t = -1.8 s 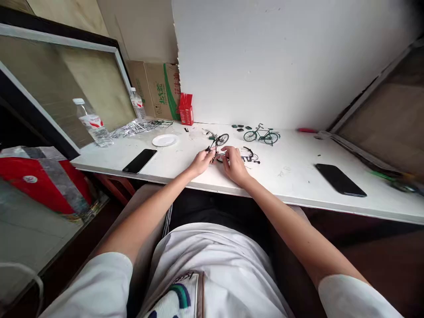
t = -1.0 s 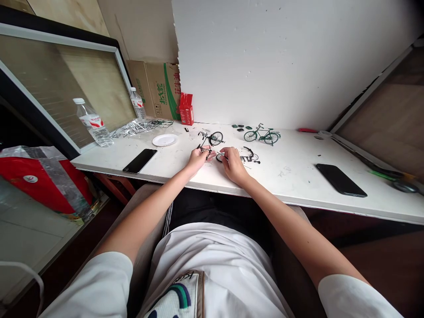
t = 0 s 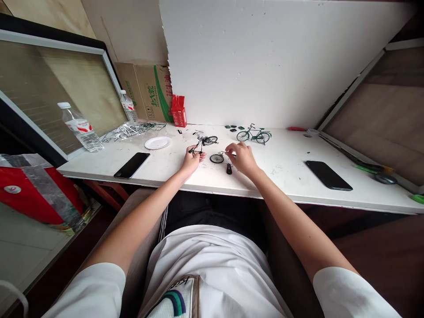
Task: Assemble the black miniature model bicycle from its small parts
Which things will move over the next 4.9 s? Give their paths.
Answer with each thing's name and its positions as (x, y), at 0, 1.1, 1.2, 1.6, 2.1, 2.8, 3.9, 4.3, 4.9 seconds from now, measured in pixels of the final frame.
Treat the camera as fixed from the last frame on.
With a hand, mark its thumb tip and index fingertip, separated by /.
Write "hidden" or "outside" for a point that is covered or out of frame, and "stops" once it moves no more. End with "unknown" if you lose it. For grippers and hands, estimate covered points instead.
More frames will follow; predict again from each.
black miniature bicycle frame with rear wheel: (201, 144) (203, 143) (204, 143) (204, 143) (204, 144) (210, 146) (207, 147) (208, 147) (211, 147)
left hand: (200, 151)/(197, 147) (199, 153)/(199, 148) (199, 153)/(199, 148) (202, 151)/(199, 148) (202, 153)/(199, 148) (207, 163)/(209, 154) (204, 164)/(209, 154) (205, 163)/(208, 153) (206, 163)/(206, 157)
right hand: (228, 153)/(226, 152) (245, 167)/(243, 165) (246, 163)/(244, 162) (249, 155)/(249, 155) (246, 146)/(248, 150) (220, 151)/(220, 152) (217, 156)/(216, 157) (213, 159)/(212, 161) (212, 159)/(212, 160)

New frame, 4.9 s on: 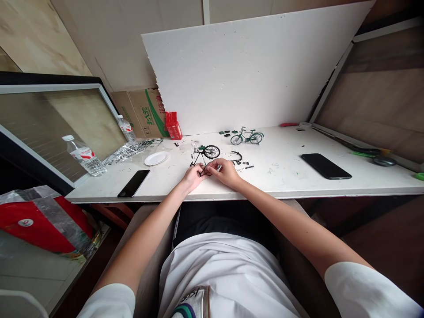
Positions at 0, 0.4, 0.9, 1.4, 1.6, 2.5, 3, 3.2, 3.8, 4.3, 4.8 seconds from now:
small thin screwdriver: (249, 167) (249, 167) (249, 167) (249, 167) (249, 167) (249, 167) (249, 167) (249, 167) (248, 166) (246, 166) (212, 161)
left hand: (203, 172)/(202, 165) (203, 172)/(203, 165) (204, 172)/(205, 165) (205, 172)/(205, 167) (206, 172)/(207, 168) (211, 171)/(211, 168) (210, 171)/(212, 166) (209, 171)/(211, 166) (209, 169)/(210, 165) (210, 170)/(210, 165) (207, 164)/(203, 160)
right hand: (208, 167)/(208, 168) (208, 167)/(206, 169) (208, 166)/(207, 167) (209, 165)/(209, 167) (210, 164)/(209, 166) (212, 163)/(211, 165) (213, 164)/(212, 164) (213, 164)/(212, 164) (247, 169)/(243, 164) (250, 170)/(249, 169) (216, 159)/(213, 159)

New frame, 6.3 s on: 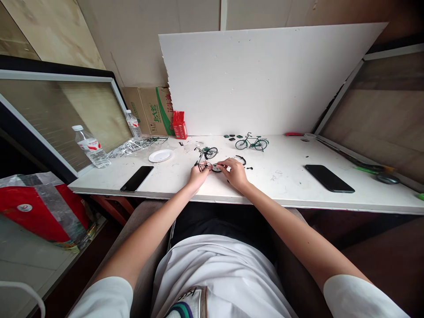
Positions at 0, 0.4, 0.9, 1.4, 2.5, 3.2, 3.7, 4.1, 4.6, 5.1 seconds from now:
right hand: (217, 165)/(216, 165) (218, 165)/(216, 165) (218, 166)/(215, 166) (217, 167)/(215, 167) (216, 168)/(215, 168) (218, 164)/(221, 173) (217, 170)/(218, 168) stops

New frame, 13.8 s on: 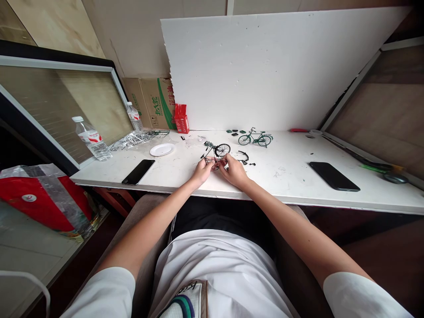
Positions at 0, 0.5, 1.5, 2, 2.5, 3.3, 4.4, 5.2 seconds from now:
right hand: (220, 164)/(222, 163) (220, 162)/(223, 163) (232, 156)/(238, 156) (224, 162)/(224, 162) (233, 162)/(229, 159) (235, 162)/(231, 161) (219, 163)/(230, 159) (220, 162)/(231, 160)

